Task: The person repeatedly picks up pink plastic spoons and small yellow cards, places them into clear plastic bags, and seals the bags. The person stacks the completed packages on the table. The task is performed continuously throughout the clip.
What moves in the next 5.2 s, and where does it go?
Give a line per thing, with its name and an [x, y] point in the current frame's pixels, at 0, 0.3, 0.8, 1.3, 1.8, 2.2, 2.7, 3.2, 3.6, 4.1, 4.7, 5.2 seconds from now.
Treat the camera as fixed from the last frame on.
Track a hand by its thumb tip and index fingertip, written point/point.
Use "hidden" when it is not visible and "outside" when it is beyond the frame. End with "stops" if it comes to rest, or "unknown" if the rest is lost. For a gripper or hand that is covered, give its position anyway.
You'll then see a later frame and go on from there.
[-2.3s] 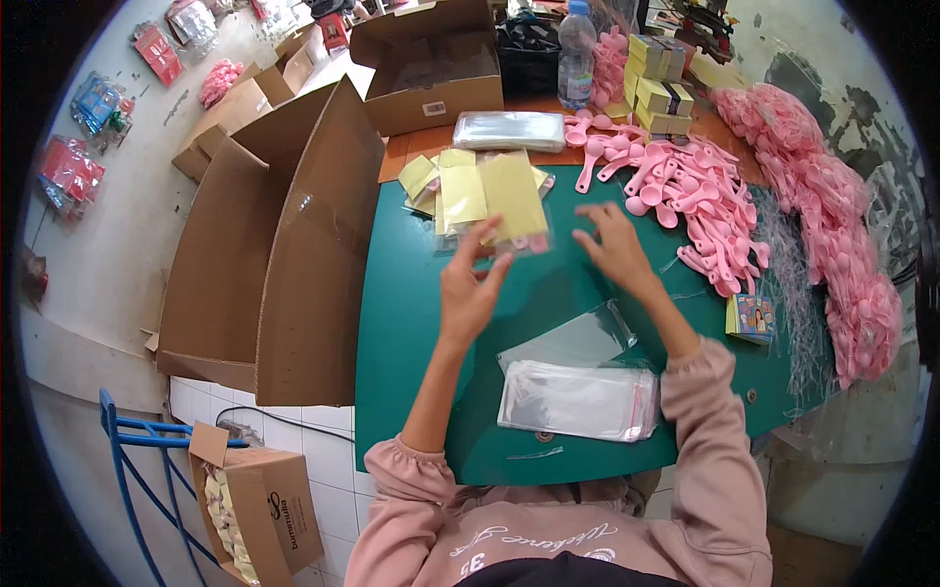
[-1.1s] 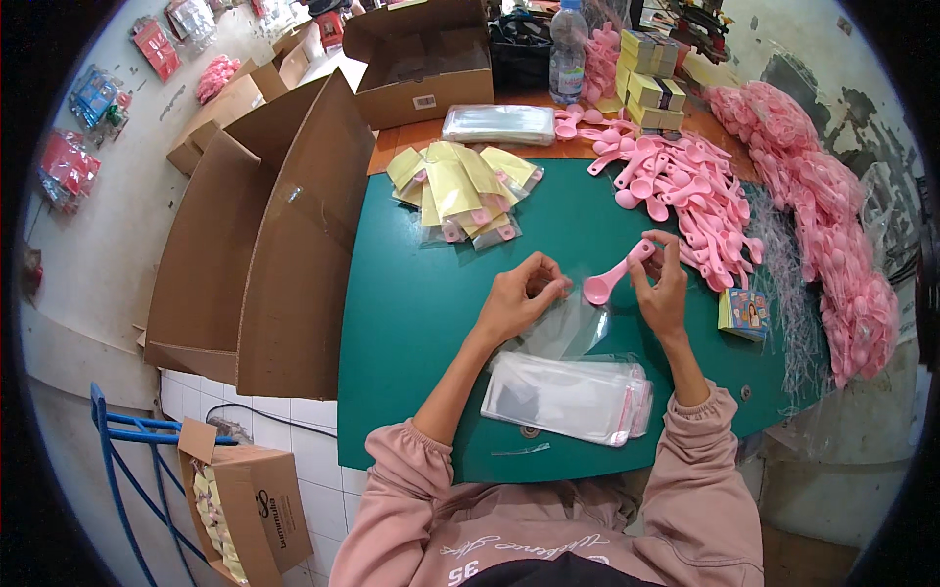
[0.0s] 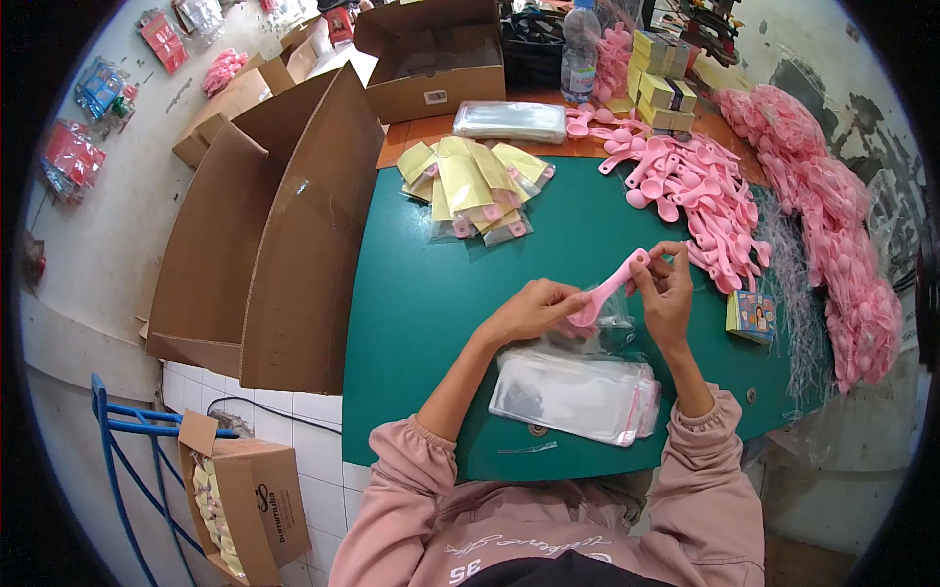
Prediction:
pink plastic spoon: [607, 289] [578, 300] [547, 319] [536, 330] [513, 307] [513, 310] [512, 315] [514, 314] [540, 327] [573, 306] [568, 289] hidden
clear plastic bag: [576, 326] [571, 319] [558, 315] [554, 309] [537, 285] [531, 287] [528, 299] [528, 299] [551, 317] [572, 294] [567, 267] [553, 263]
printed card with yellow back: [755, 313] [755, 313] [755, 313] [759, 309] [762, 307] [642, 254] [604, 248] [587, 276] [578, 305] [569, 283] [570, 253] [554, 249]
left hand: [588, 299]/[590, 314] [584, 276]/[590, 298] [581, 260]/[591, 276] [573, 282]/[589, 285] [549, 241]/[572, 232] [543, 250]/[564, 263] [552, 258]/[570, 275] [558, 262]/[566, 278] [573, 288]/[572, 240] [544, 289]/[538, 243] [547, 302]/[538, 256] [551, 318]/[537, 253]
right hand: [635, 261]/[647, 257] [622, 287]/[613, 268] [594, 315]/[594, 280] [694, 264]/[690, 258] [780, 308]/[791, 313] [679, 241]/[674, 251] [635, 247]/[632, 231] [612, 265]/[611, 267] [593, 295]/[610, 300] [600, 286]/[610, 289] [559, 318]/[562, 304] [555, 322]/[563, 311]

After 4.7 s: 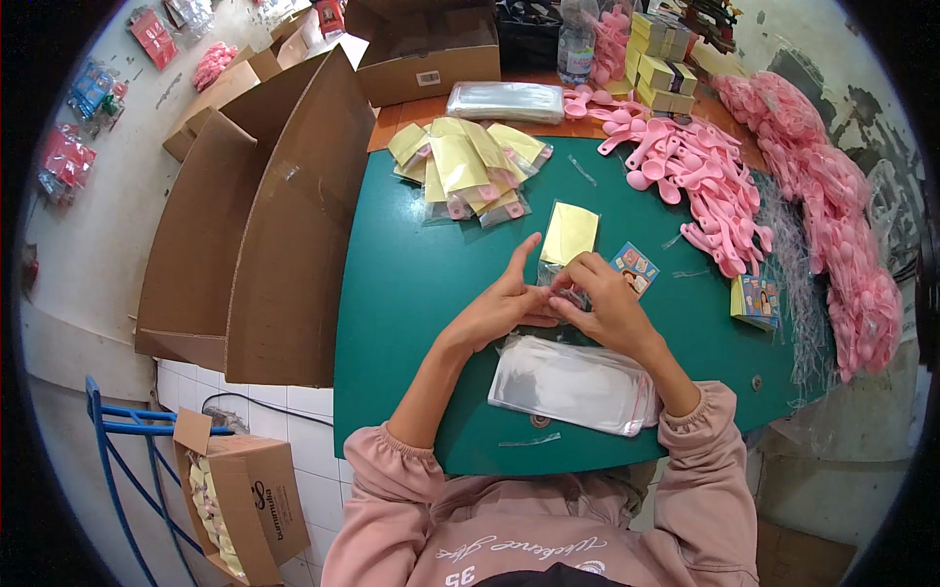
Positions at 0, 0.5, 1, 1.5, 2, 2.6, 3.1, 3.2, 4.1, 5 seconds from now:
pink plastic spoon: [570, 271] hidden hidden hidden [561, 264] [577, 261] [574, 274] [573, 275] [562, 250] [502, 186]
clear plastic bag: [567, 249] [553, 245] [555, 244] [555, 248] [548, 246] [561, 245] [559, 250] [556, 250] [540, 224] [472, 163]
printed card with yellow back: [570, 235] [553, 231] [553, 230] [553, 234] [548, 229] [558, 229] [558, 241] [556, 242] [537, 217] [469, 158]
left hand: [547, 286]/[536, 240] [551, 303]/[534, 236] [544, 298]/[522, 228] [543, 285]/[518, 228] [528, 277]/[526, 234] [528, 274]/[553, 270] [551, 287]/[541, 284] [549, 287]/[539, 285] [533, 244]/[527, 218] [627, 280]/[631, 256]
right hand: [559, 303]/[563, 288] [556, 307]/[564, 296] [555, 317]/[553, 290] [549, 319]/[554, 300] [596, 313]/[601, 300] [584, 286]/[591, 264] [582, 275]/[590, 278] [581, 274]/[591, 277] [625, 212]/[625, 194] [658, 183]/[653, 153]

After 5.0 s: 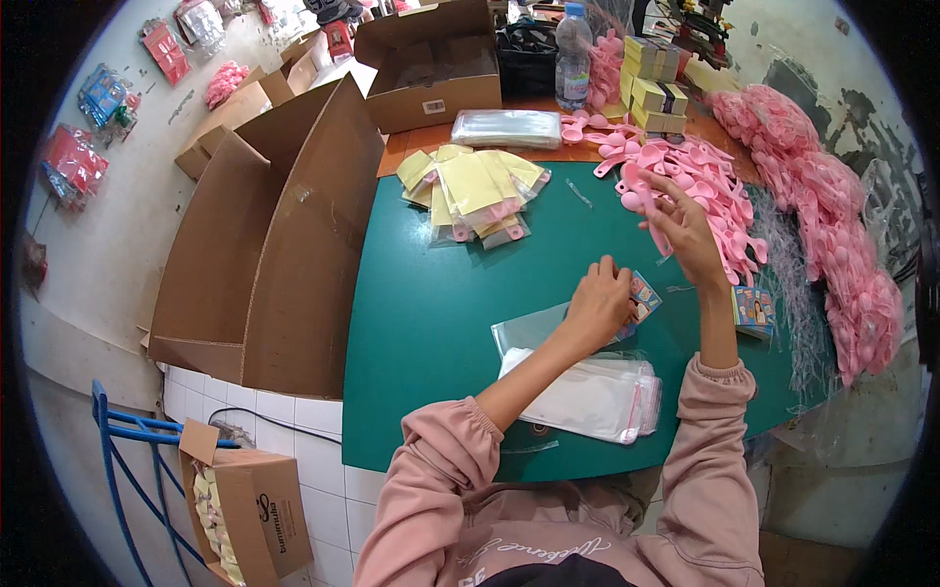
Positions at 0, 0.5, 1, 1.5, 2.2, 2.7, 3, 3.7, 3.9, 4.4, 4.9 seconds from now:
printed card with yellow back: [639, 299] [639, 299] [639, 299] [639, 299] [639, 299] [639, 299] [613, 309] [608, 283] [606, 295] [586, 313] [580, 295]
clear plastic bag: [533, 329] [540, 328] [555, 333] [542, 316] [557, 303] [544, 286] [534, 300] [539, 310] [551, 322] [557, 323] [576, 304]
pink plastic spoon: [648, 207] [655, 202] [621, 261] [617, 246] [591, 264] [534, 307] [513, 314] [525, 321] [538, 329] [543, 333] [582, 314]
left hand: [623, 296]/[627, 273] [643, 312]/[640, 279] [581, 310]/[582, 288] [570, 278]/[565, 257] [571, 265]/[581, 283] [550, 238]/[573, 252] [567, 256]/[576, 278] [579, 275]/[581, 285] [592, 290]/[592, 298] [592, 300]/[593, 262] [551, 314]/[562, 273]
right hand: [648, 202]/[643, 174] [665, 210]/[658, 199] [635, 237]/[631, 225] [632, 227]/[640, 205] [613, 239]/[623, 232] [625, 312]/[635, 266] [618, 314]/[625, 282] [618, 284]/[620, 260] [610, 299]/[610, 278] [604, 309]/[606, 310] [610, 300]/[619, 301]

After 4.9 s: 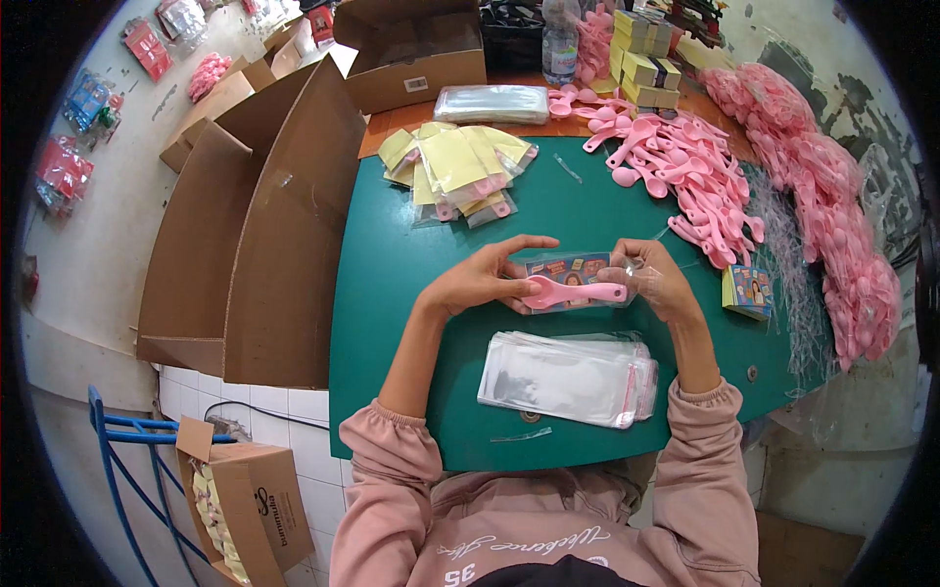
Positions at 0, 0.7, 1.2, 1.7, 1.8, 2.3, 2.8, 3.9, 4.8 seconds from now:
printed card with yellow back: [567, 274] [603, 201] [602, 201] [581, 230] [581, 228] [577, 228] [585, 229] [574, 243] [503, 165]
clear plastic bag: [567, 283] [596, 214] [596, 215] [576, 244] [576, 242] [573, 241] [585, 243] [574, 251] [505, 172]
pink plastic spoon: [573, 293] hidden hidden hidden hidden hidden [591, 266] [593, 279] [524, 198]
left hand: [540, 295]/[551, 252] [531, 259]/[522, 232] [538, 252]/[538, 243] [549, 273]/[550, 255] [552, 275]/[553, 252] [547, 267]/[542, 244] [553, 273]/[576, 267] [561, 292]/[553, 284] [496, 219]/[480, 186]
right hand: [602, 279]/[611, 280] [570, 270]/[571, 253] [573, 269]/[576, 258] [562, 303]/[565, 289] [564, 299]/[569, 285] [557, 302]/[563, 289] [749, 197]/[749, 193] [601, 279]/[606, 278] [610, 257]/[605, 242]

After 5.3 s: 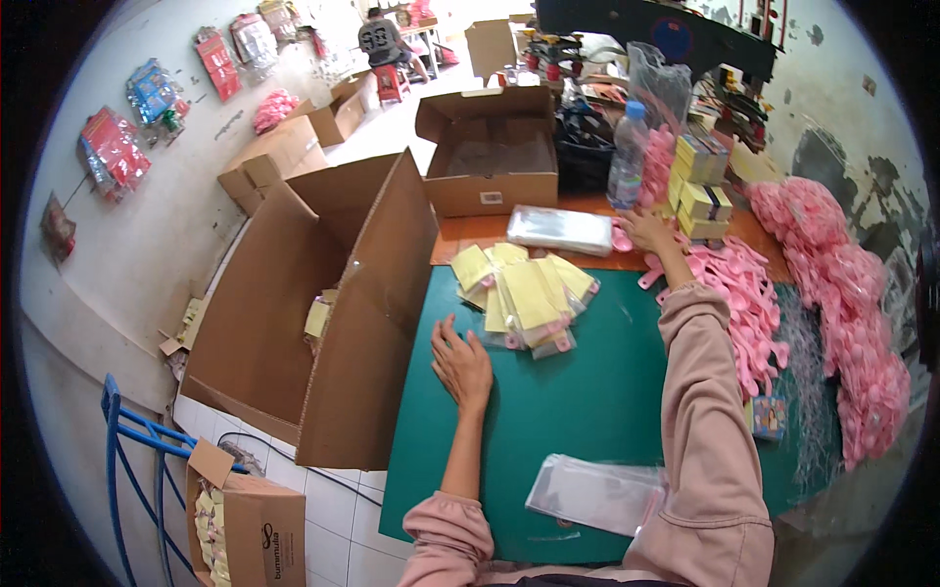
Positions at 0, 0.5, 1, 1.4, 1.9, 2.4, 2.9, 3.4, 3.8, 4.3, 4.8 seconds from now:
bunch of pink plastic spoons: [632, 235] [640, 283] [648, 386] [633, 379] stops
pink plastic spoon: hidden hidden [669, 436] [688, 473] [688, 473] [675, 454] [649, 486] [640, 491] [662, 467] [642, 484] [622, 489]
clear plastic bag: [595, 495] [595, 495] [595, 495] [595, 495] [605, 488] [603, 443] [594, 450] [588, 448] [597, 457] [590, 472] [592, 471]
left hand: [468, 335]/[447, 318] [475, 330]/[461, 321] [472, 325]/[462, 317] [620, 456]/[619, 441] [633, 474]/[634, 463] [609, 421]/[610, 403] [614, 425]/[614, 407] [604, 413]/[606, 394] [609, 427]/[612, 406] [614, 446]/[627, 427] [620, 422]/[634, 412]
right hand: [618, 224]/[619, 213] [633, 282]/[638, 262] [654, 392]/[652, 358] [659, 395]/[667, 368] [658, 408]/[664, 384] [667, 409]/[676, 385] [675, 443]/[681, 424] [666, 460]/[677, 448] [704, 428]/[722, 415] [680, 428]/[696, 418] [658, 437]/[672, 424]

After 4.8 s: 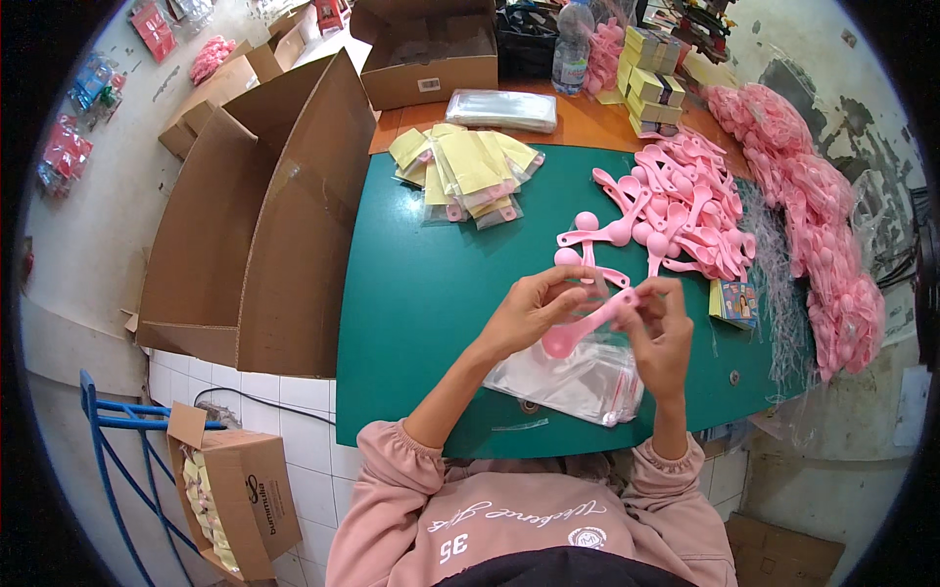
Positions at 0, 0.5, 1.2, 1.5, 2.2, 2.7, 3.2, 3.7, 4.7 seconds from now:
pink plastic spoon: [589, 323] [522, 332] [522, 337] [532, 337] [524, 343] [537, 351] [544, 317] [540, 302] hidden
clear plastic bag: [555, 346] [553, 317] [552, 321] [551, 326] [547, 333] [550, 341] [553, 311] [531, 280] [538, 269]
printed card with yellow back: [737, 301] [743, 301] [749, 300] [654, 280] [627, 305] [584, 326] [556, 304] [529, 264] [539, 252]
left hand: [581, 291]/[595, 283] [576, 285]/[591, 297] [574, 288]/[587, 291] [580, 297]/[591, 294] [581, 303]/[591, 298] [581, 319]/[587, 269] [525, 316]/[535, 269] [521, 291]/[506, 262] [515, 304]/[513, 278]
right hand: [624, 307]/[638, 292] [724, 289]/[707, 275] [771, 285]/[774, 282] [687, 277]/[698, 272] [666, 285]/[676, 281] [595, 319]/[608, 310] [584, 303]/[595, 298] [553, 305]/[540, 281] [537, 337]/[542, 324]

